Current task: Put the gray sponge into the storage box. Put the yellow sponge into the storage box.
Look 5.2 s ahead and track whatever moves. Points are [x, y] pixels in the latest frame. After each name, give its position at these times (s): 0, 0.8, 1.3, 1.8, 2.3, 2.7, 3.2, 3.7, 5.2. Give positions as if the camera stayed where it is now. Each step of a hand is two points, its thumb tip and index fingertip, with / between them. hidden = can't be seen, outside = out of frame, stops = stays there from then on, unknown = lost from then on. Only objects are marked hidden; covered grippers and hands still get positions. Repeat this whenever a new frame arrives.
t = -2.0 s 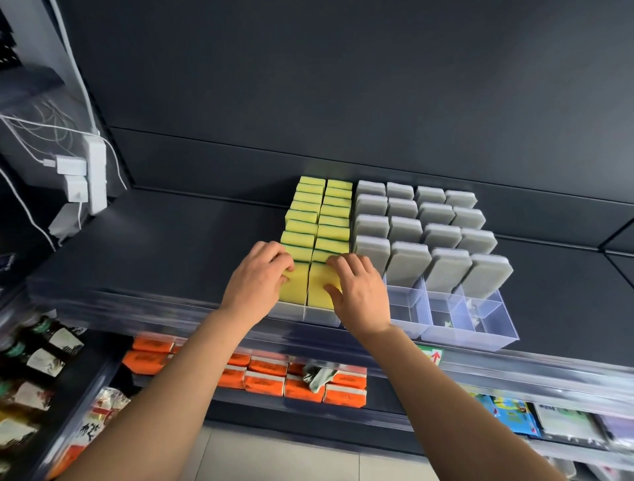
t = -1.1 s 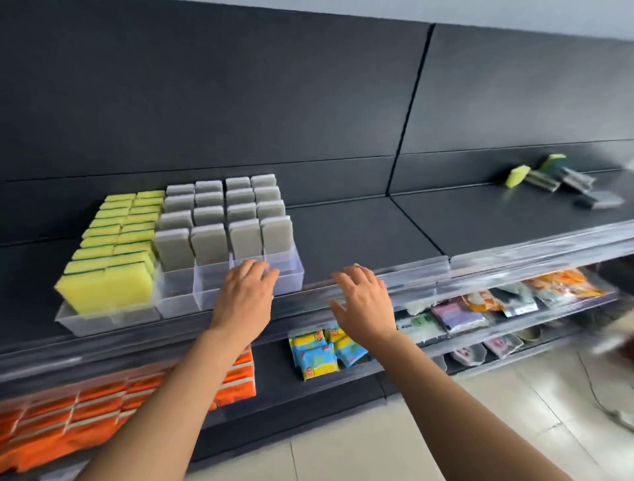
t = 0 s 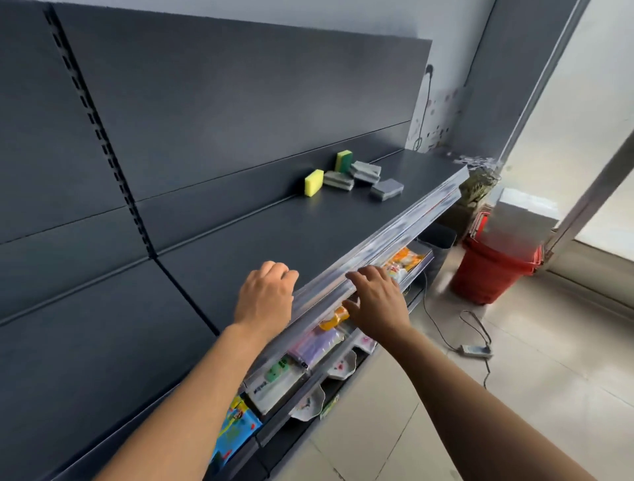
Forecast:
gray sponge: [339, 181] [339, 181] [339, 181] [353, 191] [355, 221] [341, 231] [308, 246] [248, 300] outside
gray sponge: [387, 189] [387, 189] [387, 189] [376, 191] [380, 190] [377, 202] [333, 221] [270, 250] outside
gray sponge: [365, 175] [365, 175] [365, 175] [365, 175] [358, 188] [353, 206] stops
left hand: [283, 308]/[288, 290] [363, 207]/[362, 194] [357, 189]/[352, 179] [364, 190]/[347, 183] [367, 194]/[349, 200] [341, 202]/[342, 206] [302, 226]/[301, 217] [232, 282]/[227, 271] unknown
right hand: [341, 297]/[345, 268] [393, 214]/[394, 199] [389, 198]/[386, 186] [376, 198]/[373, 181] [380, 191]/[375, 183] [369, 188]/[367, 186] [328, 206]/[326, 197] [267, 235]/[265, 225] outside

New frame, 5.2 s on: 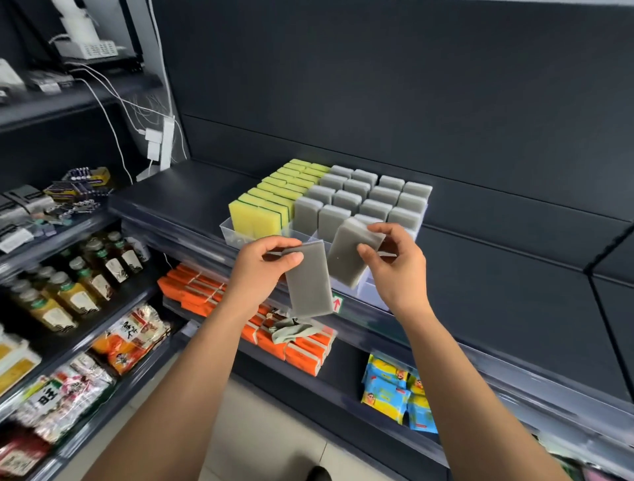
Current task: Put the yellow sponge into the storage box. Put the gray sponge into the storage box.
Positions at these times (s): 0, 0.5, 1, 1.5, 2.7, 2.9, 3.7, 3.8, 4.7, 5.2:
gray sponge: [309, 280] [280, 221] [288, 221] [297, 236] [290, 234] stops
gray sponge: [353, 253] [324, 229] [322, 249] [322, 249] [318, 243] stops
left hand: [300, 253]/[303, 240] [270, 204]/[270, 191] [281, 206]/[287, 196] [286, 225]/[292, 216] [392, 296]/[412, 282] [458, 335]/[479, 325] outside outside outside outside
right hand: [362, 244]/[367, 229] [330, 225]/[328, 211] [329, 245]/[325, 233] [327, 244]/[325, 229] [450, 326]/[478, 303] [541, 378]/[578, 357] outside outside outside outside

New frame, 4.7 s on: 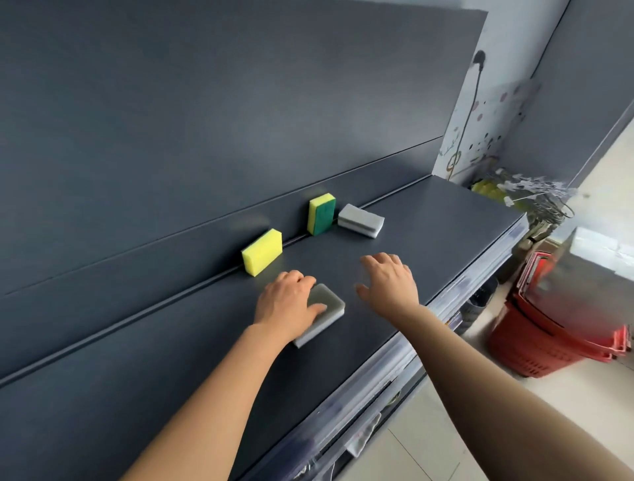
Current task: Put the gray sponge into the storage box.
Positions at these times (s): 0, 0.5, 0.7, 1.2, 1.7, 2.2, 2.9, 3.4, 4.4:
gray sponge: [321, 312] [323, 300] [316, 291] [307, 314] [239, 369] outside hidden hidden hidden
gray sponge: [361, 221] [361, 221] [355, 219] [350, 265] [298, 314] [186, 449] outside hidden hidden
left hand: [325, 299]/[315, 274] [328, 280]/[318, 276] [319, 272]/[312, 260] [315, 291]/[302, 285] [227, 341]/[222, 339] outside unknown
right hand: [356, 282]/[360, 254] [362, 239]/[367, 217] [361, 233]/[369, 216] [348, 271]/[358, 240] [281, 329]/[292, 278] [185, 415]/[194, 388] outside unknown

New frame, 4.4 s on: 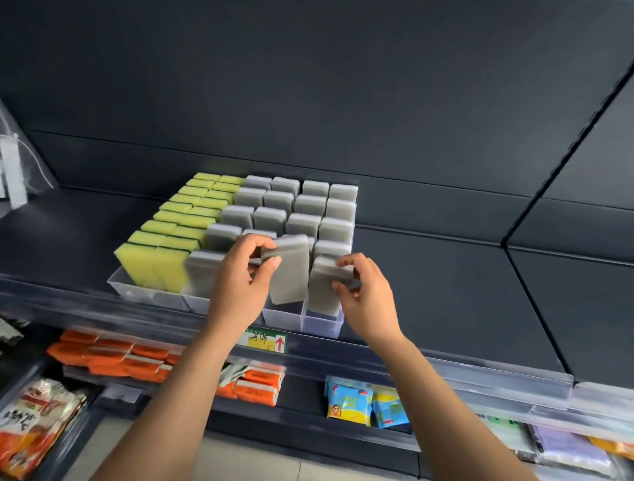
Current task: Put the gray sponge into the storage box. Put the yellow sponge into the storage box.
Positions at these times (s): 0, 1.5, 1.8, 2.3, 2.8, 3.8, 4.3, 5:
gray sponge: [288, 269] [295, 287] [295, 287] [273, 276] stops
gray sponge: [328, 286] [326, 293] [324, 293] [319, 289] [314, 285] stops
left hand: [277, 257]/[275, 247] [271, 287]/[284, 270] [273, 289]/[283, 272] [348, 310]/[362, 282] [534, 373]/[547, 356] outside outside outside
right hand: [336, 283]/[337, 267] [338, 296]/[333, 277] [335, 297]/[331, 275] [401, 334]/[414, 301] outside outside outside outside

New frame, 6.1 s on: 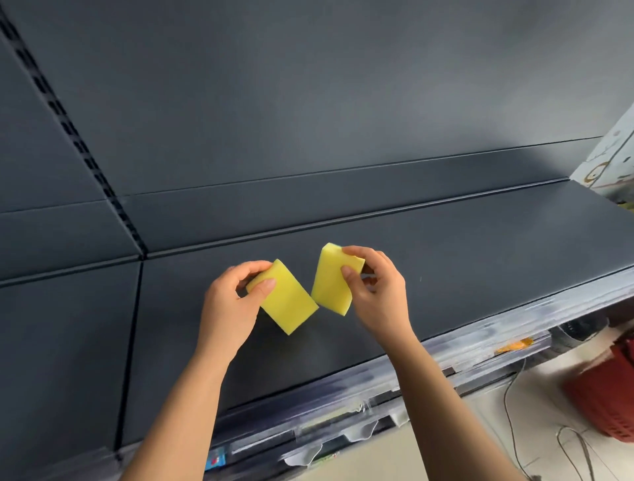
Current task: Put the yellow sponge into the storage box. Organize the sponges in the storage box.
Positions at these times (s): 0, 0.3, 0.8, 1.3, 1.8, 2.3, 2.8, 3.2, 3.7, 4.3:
yellow and green sponge: [284, 297] [225, 373] outside hidden hidden hidden hidden hidden hidden hidden
yellow and green sponge: [336, 279] [284, 333] outside outside hidden hidden outside outside outside outside
left hand: [269, 281]/[272, 265] [207, 350]/[209, 335] outside unknown
right hand: [346, 266]/[342, 251] [293, 316]/[286, 300] outside outside unknown

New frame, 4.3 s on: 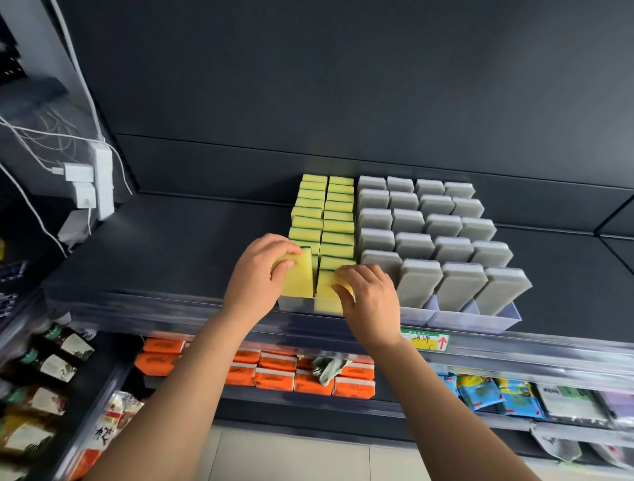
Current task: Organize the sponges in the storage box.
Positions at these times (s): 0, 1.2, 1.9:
yellow and green sponge: [296, 273] [305, 287] [308, 287]
left hand: [287, 260]/[298, 251] [317, 290]/[320, 270] [318, 285]/[323, 273]
right hand: [337, 286]/[339, 276] [370, 287]/[374, 268] [381, 276]/[376, 270]

